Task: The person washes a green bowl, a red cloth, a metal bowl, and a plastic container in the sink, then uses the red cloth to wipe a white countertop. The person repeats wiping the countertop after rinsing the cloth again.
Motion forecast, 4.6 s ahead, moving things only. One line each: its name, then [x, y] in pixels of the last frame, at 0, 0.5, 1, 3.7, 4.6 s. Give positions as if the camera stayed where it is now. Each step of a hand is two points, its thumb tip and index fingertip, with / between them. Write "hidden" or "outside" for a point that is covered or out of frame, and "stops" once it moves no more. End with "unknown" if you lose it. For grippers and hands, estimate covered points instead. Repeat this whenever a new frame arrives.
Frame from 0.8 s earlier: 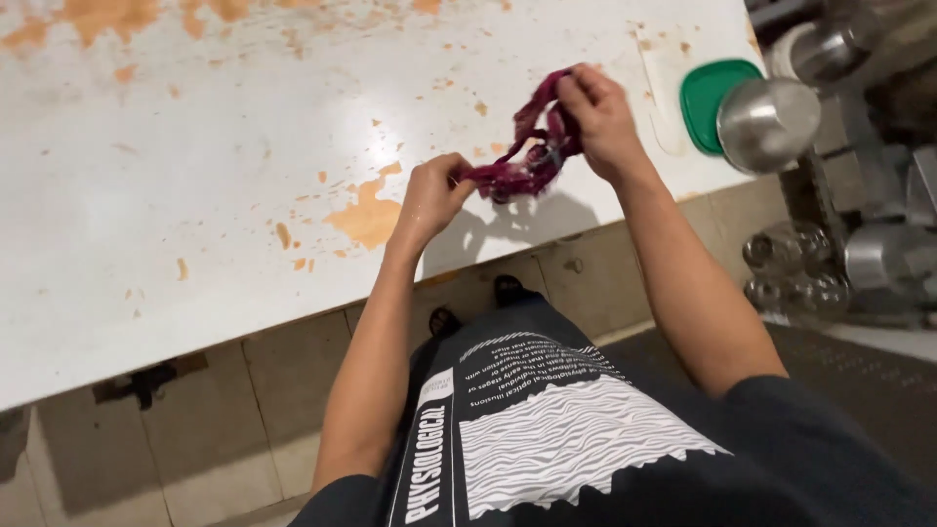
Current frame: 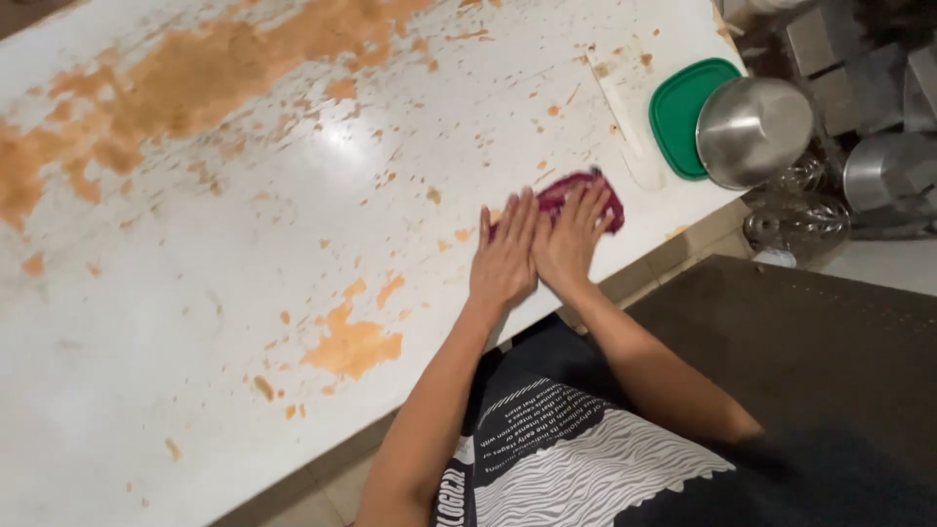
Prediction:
dark red cloth: [564, 206] outside [465, 50] [267, 84] [215, 402]
left hand: [532, 246]/[538, 200] [464, 32]/outside [486, 72]/[455, 39] [326, 118]/[271, 102] [285, 459]/[229, 451]
right hand: [542, 214]/[580, 184] outside [474, 56]/[471, 46] unknown

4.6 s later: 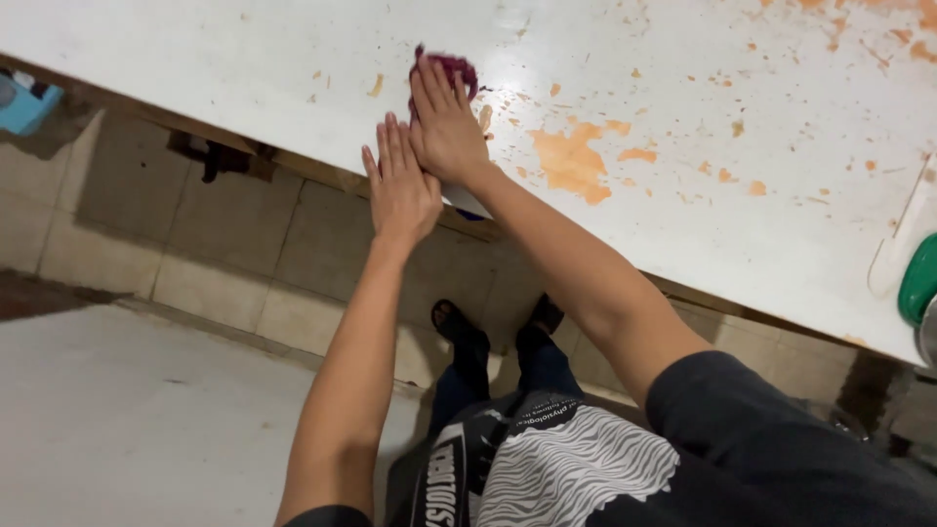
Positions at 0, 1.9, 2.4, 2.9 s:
dark red cloth: [444, 85] outside [521, 108] [689, 249]
left hand: [431, 180]/[408, 129] outside [504, 181]/[499, 132] [652, 251]/[674, 216]

